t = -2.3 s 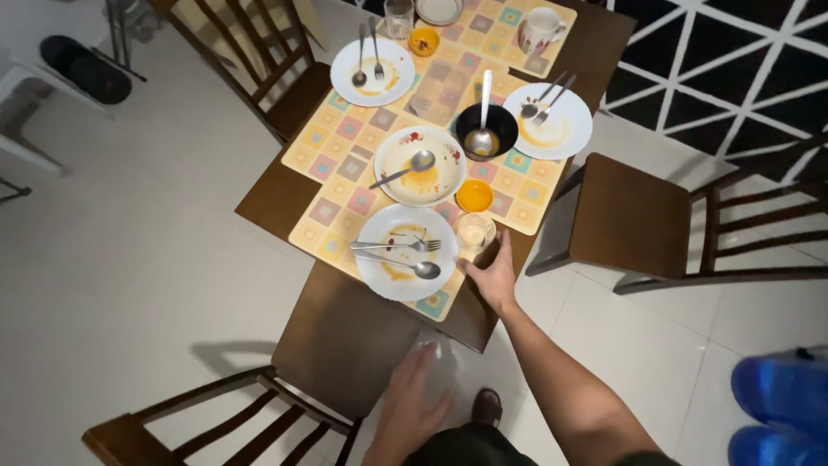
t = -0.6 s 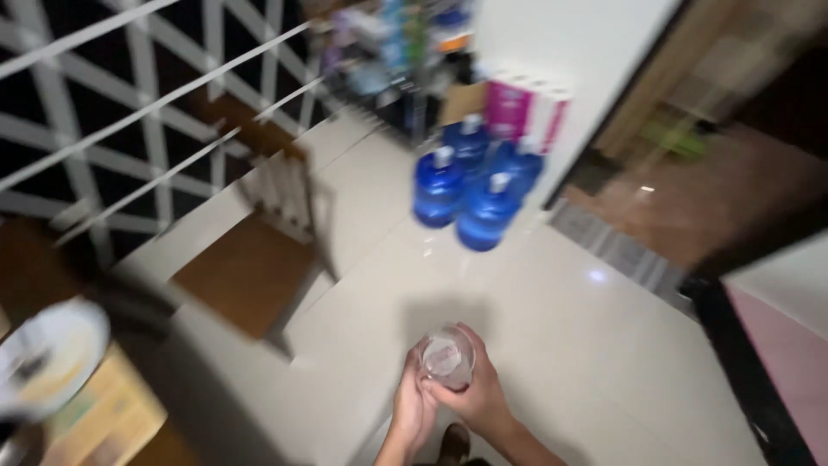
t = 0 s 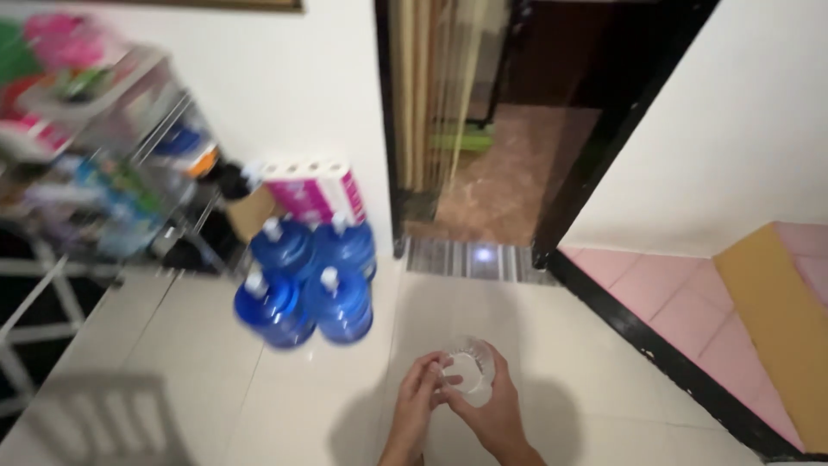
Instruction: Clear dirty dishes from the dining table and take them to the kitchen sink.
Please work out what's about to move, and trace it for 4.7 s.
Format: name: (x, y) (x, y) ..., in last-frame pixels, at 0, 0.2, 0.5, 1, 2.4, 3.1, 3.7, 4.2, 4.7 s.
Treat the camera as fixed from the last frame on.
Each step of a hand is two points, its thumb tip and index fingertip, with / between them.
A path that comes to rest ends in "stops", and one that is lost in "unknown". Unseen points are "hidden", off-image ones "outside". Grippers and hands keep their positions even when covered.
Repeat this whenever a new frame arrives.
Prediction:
clear ribbed drinking glass: (468, 369) (484, 297) (500, 221) (533, 126) (592, 4) outside outside outside outside
left hand: (431, 364)/(443, 355) (452, 290)/(464, 289) (473, 215)/(484, 218) (511, 128)/(517, 133) (579, 3)/(584, 8) outside outside outside outside
right hand: (448, 391)/(479, 344) (463, 313)/(499, 277) (481, 227)/(517, 204) (520, 123)/(546, 106) (581, 0)/outside outside outside outside outside

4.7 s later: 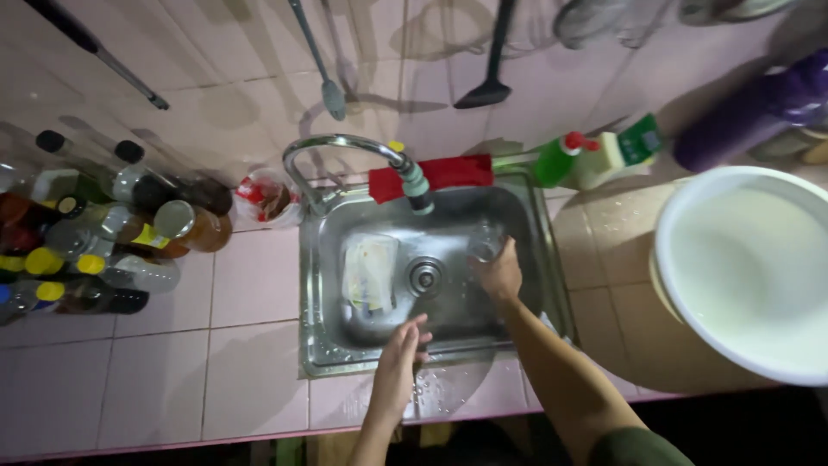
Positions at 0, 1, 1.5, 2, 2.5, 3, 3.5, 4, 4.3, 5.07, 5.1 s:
left hand: (411, 329)/(424, 318) (385, 342)/(391, 321) outside outside outside outside outside unknown
right hand: (468, 258)/(504, 234) (460, 282)/(472, 253) (291, 464)/(265, 423) outside outside outside outside unknown

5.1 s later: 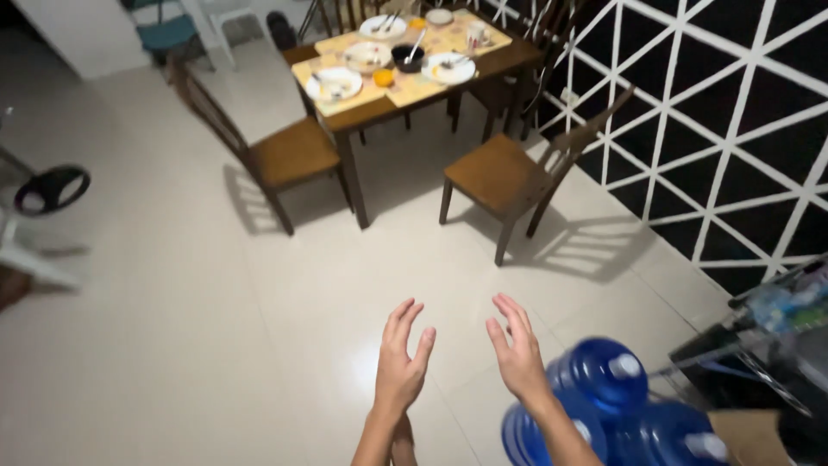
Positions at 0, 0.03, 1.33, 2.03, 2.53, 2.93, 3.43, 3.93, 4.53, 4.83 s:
white ceramic mug: (476, 35) (476, 35) (476, 35) (476, 35) (476, 34) (474, 47) (467, 20) (424, 29) (374, 54) (350, 96)
left hand: (432, 333)/(421, 310) (427, 319)/(417, 297) (419, 61)/(415, 56) (420, 24)/(418, 19) (425, 35)/(421, 32) (424, 37)/(421, 34) (430, 21)/(429, 23) (408, 31)/(417, 34) (354, 63)/(359, 66) (333, 109)/(334, 105)
right hand: (492, 325)/(495, 304) (487, 313)/(491, 294) (449, 68)/(461, 61) (457, 35)/(470, 29) (472, 46)/(488, 36) (476, 55)/(483, 53) (470, 30)/(473, 34) (435, 32)/(434, 36) (385, 57)/(365, 45) (368, 100)/(337, 92)

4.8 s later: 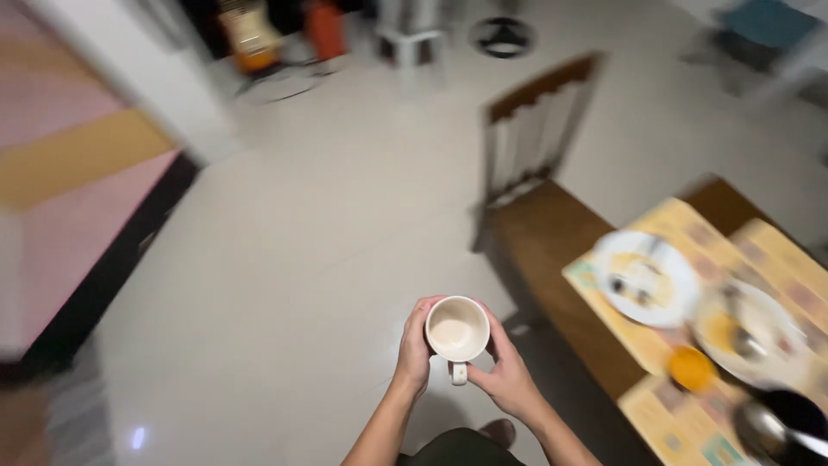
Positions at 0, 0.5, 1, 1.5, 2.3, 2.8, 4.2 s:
white ceramic mug: (458, 330) (148, 447) outside outside outside outside outside
left hand: (422, 304)/(448, 301) (122, 457)/(156, 423) outside outside outside outside outside
right hand: (456, 367)/(475, 303) outside/(152, 408) outside outside outside outside outside

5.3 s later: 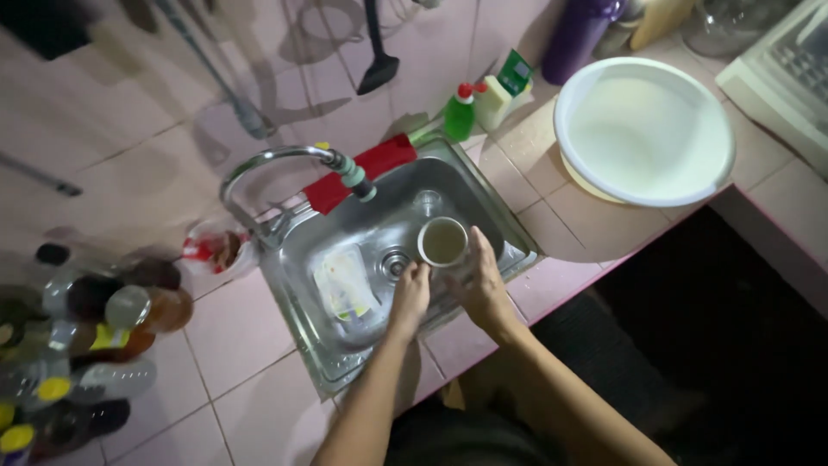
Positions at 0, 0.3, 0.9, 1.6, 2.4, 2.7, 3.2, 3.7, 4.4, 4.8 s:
white ceramic mug: (442, 243) (442, 236) (449, 239) (488, 235) hidden hidden hidden hidden hidden hidden
left hand: (424, 263)/(428, 269) (428, 247)/(428, 261) (439, 247)/(435, 255) (619, 335)/(626, 301) outside outside unknown
right hand: (448, 279)/(477, 231) (478, 307)/(498, 265) (487, 325)/(501, 284) (642, 399)/(695, 381) outside outside outside unknown

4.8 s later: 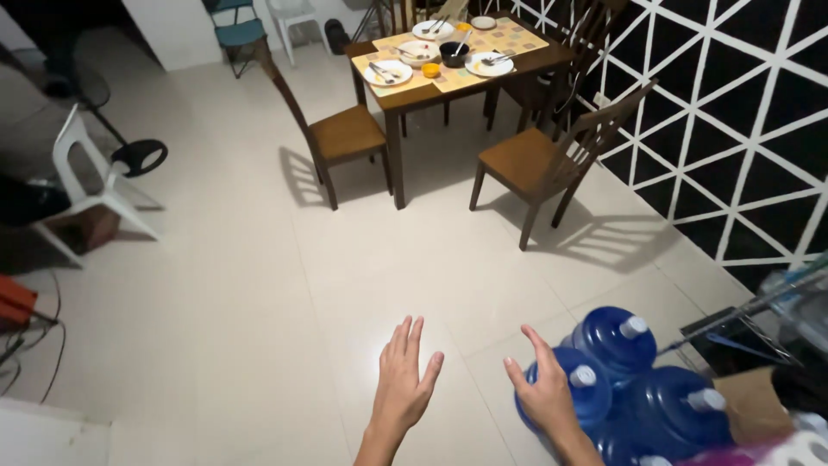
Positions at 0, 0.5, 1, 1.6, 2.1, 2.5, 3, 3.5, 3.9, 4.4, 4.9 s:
clear ribbed drinking glass: hidden (459, 13) (459, 13) (459, 13) (459, 13) (459, 13) (459, 13) (457, 15) outside (452, 21) (415, 57)
left hand: (440, 354)/(417, 319) (441, 199)/(426, 186) (447, 112)/(430, 99) (441, 46)/(432, 38) (452, 12)/(444, 7) outside outside (449, 27)/(438, 19) (450, 11)/(440, 6) (437, 24)/(445, 29) (399, 59)/(404, 57)
right hand: (508, 360)/(527, 326) (492, 194)/(510, 170) (480, 122)/(493, 102) (462, 75)/(476, 61) (466, 36)/(477, 23) (470, 8)/outside (462, 13)/(476, 2) (453, 22)/(463, 9) (460, 1)/outside (448, 21)/outside (421, 65)/(405, 52)

